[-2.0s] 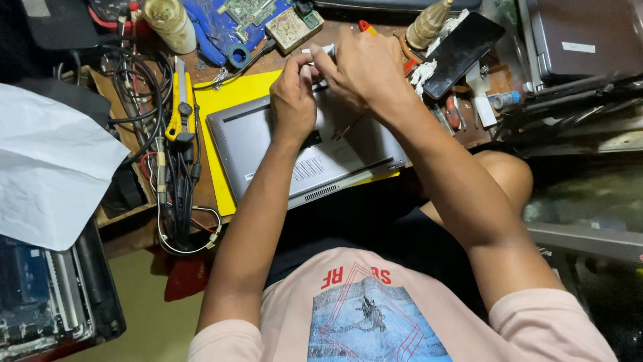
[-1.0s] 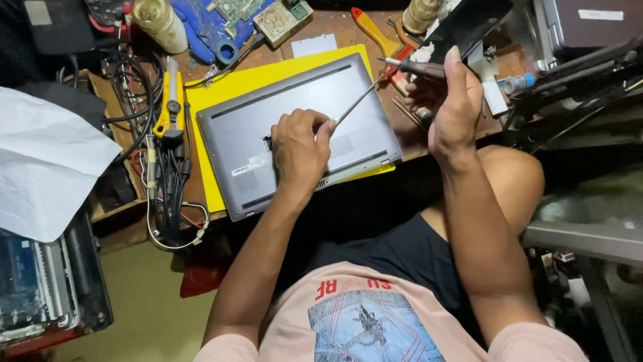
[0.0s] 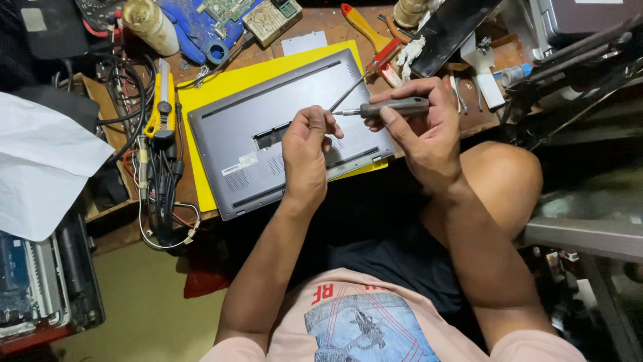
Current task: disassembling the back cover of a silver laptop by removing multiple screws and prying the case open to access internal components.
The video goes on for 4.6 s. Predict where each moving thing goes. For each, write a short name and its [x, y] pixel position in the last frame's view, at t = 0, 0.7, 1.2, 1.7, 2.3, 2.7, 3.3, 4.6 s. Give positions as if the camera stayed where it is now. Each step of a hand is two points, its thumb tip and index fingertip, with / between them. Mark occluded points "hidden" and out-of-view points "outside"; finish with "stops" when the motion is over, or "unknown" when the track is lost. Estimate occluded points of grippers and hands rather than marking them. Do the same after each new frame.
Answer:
grey precision screwdriver: [390, 108] [404, 113] [409, 135] [403, 144] [411, 142] [417, 140] [413, 143] [420, 157]
left hand: [318, 109]/[327, 117] [336, 124]/[335, 107] [371, 166]/[363, 130] [370, 167]/[361, 129] [367, 168]/[359, 131] [368, 169]/[358, 131] [368, 170]/[358, 133] [368, 169]/[340, 134]
right hand: [385, 109]/[398, 93] [397, 113]/[415, 96] [404, 134]/[409, 122] [390, 147]/[404, 132] [389, 132]/[441, 152] [394, 134]/[433, 144] [388, 130]/[438, 150] [418, 152]/[428, 146]

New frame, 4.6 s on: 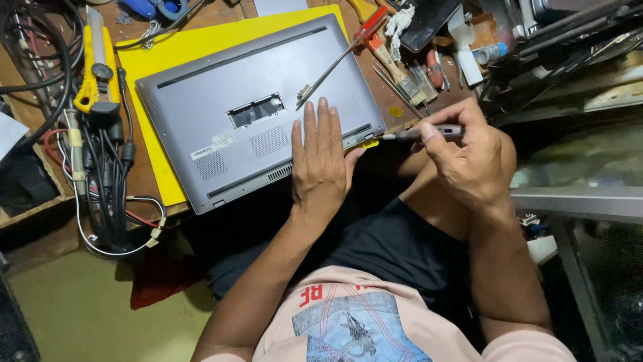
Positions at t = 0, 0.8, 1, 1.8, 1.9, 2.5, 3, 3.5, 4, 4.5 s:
grey precision screwdriver: [426, 133] [379, 143] [368, 140] [378, 140] [374, 138] [382, 138] [380, 139] [376, 141] [380, 141] [374, 137]
left hand: [365, 147]/[336, 109] [354, 150]/[332, 111] [356, 149]/[332, 111] [356, 149]/[332, 110] [356, 149]/[332, 110] [356, 151]/[332, 111] [357, 151]/[332, 111] [354, 153]/[332, 111] stops
right hand: [425, 127]/[433, 121] [354, 137]/[398, 143] [350, 136]/[370, 114] [347, 140]/[402, 147] [359, 133]/[389, 131] [360, 130]/[399, 137] [363, 123]/[401, 133] [358, 133]/[394, 139] [352, 130]/[405, 150] [350, 146]/[385, 129]

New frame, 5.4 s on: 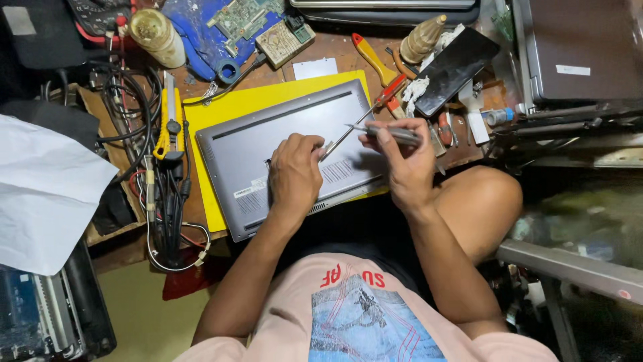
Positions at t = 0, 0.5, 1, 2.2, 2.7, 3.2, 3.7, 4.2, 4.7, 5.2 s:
grey precision screwdriver: [390, 133] [348, 119] [353, 125] [339, 177] [341, 179] [342, 208] [334, 216] stops
left hand: [322, 150]/[322, 145] [325, 150]/[322, 152] [300, 151]/[305, 155] [287, 175]/[298, 175] [234, 196]/[241, 172] [294, 199]/[268, 169] stops
right hand: [379, 132]/[388, 128] [344, 114]/[349, 111] [351, 123]/[357, 119] [329, 179]/[341, 170] [326, 183]/[339, 172] [328, 209]/[336, 200] [320, 217]/[324, 211] [326, 214]/[350, 202] [316, 217]/[343, 210] [320, 218]/[351, 206]

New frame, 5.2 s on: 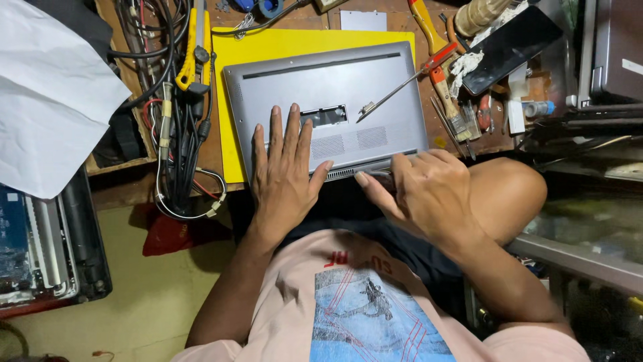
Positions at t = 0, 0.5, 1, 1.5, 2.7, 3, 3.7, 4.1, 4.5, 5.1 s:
grey precision screwdriver: [384, 180] [389, 174] [402, 172] [385, 179] [382, 183] [373, 183] [379, 185] [379, 183] [377, 181] [366, 185]
left hand: [334, 161]/[309, 121] [333, 162]/[317, 129] [357, 174]/[352, 154] [367, 183]/[366, 160] [372, 112]/[358, 117] [369, 112]/[358, 116] [371, 109]/[364, 112] [361, 106]/[358, 108] [360, 101]/[356, 108] [374, 101]/[364, 102]
right hand: [364, 179]/[398, 172] [376, 178]/[386, 165] [389, 168]/[400, 164] [370, 177]/[396, 179] [368, 177]/[400, 189] [366, 185]/[389, 188] [366, 187]/[394, 187] [362, 181]/[397, 186] [362, 181]/[397, 188] [359, 188]/[378, 192]

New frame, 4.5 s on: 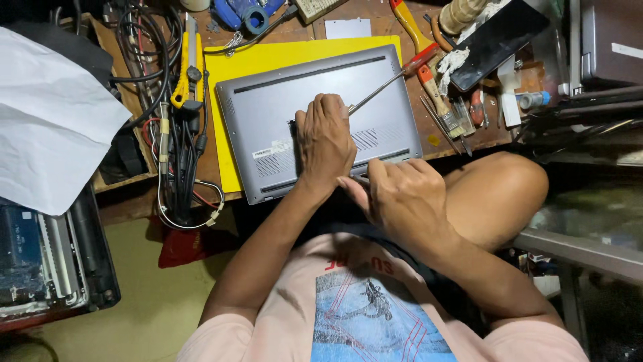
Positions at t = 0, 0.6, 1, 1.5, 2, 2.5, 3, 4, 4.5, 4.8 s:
grey precision screwdriver: [362, 182] [352, 186] [353, 184] [364, 182] [366, 180] [399, 162] [378, 163] [389, 126] [420, 125] [402, 133]
left hand: [343, 106]/[341, 113] [357, 104]/[348, 107] [358, 101]/[349, 104] [334, 104]/[342, 106] [325, 108]/[341, 111] [333, 122]/[348, 121] [348, 135]/[357, 135] [341, 100]/[344, 103] [347, 98]/[356, 101] [329, 97]/[343, 101]
right hand: [346, 182]/[381, 187] [344, 189]/[365, 192] [345, 187]/[367, 190] [354, 177]/[376, 183] [349, 173]/[381, 182] [380, 149]/[394, 149] [357, 148]/[356, 142] [370, 109]/[371, 112] [411, 123]/[414, 104] [398, 129]/[398, 114]

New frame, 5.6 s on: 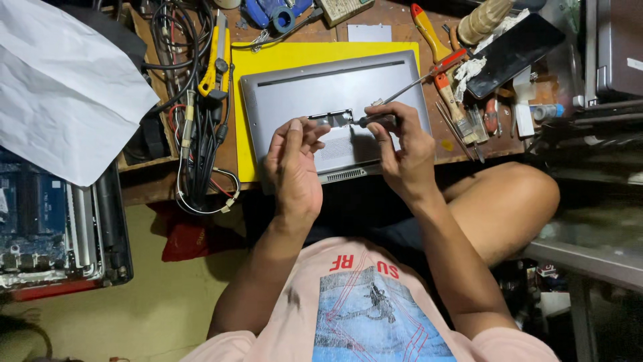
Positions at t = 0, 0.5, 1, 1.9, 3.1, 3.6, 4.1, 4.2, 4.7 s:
grey precision screwdriver: [376, 121] [401, 110] [440, 112] [424, 135] [340, 179] [321, 179] [335, 180] [338, 182] [345, 192]
left hand: [297, 124]/[302, 119] [324, 118]/[326, 117] [382, 99]/[383, 102] [365, 109]/[372, 110] [286, 169]/[286, 152] [287, 175]/[287, 157] [299, 193]/[294, 192] stops
right hand: [377, 121]/[384, 108] [408, 109]/[414, 96] [463, 107]/[465, 99] [420, 138]/[438, 131] [330, 182]/[337, 163] [311, 185]/[312, 168] [328, 183]/[338, 171] [336, 182]/[347, 172] [341, 193]/[355, 185]

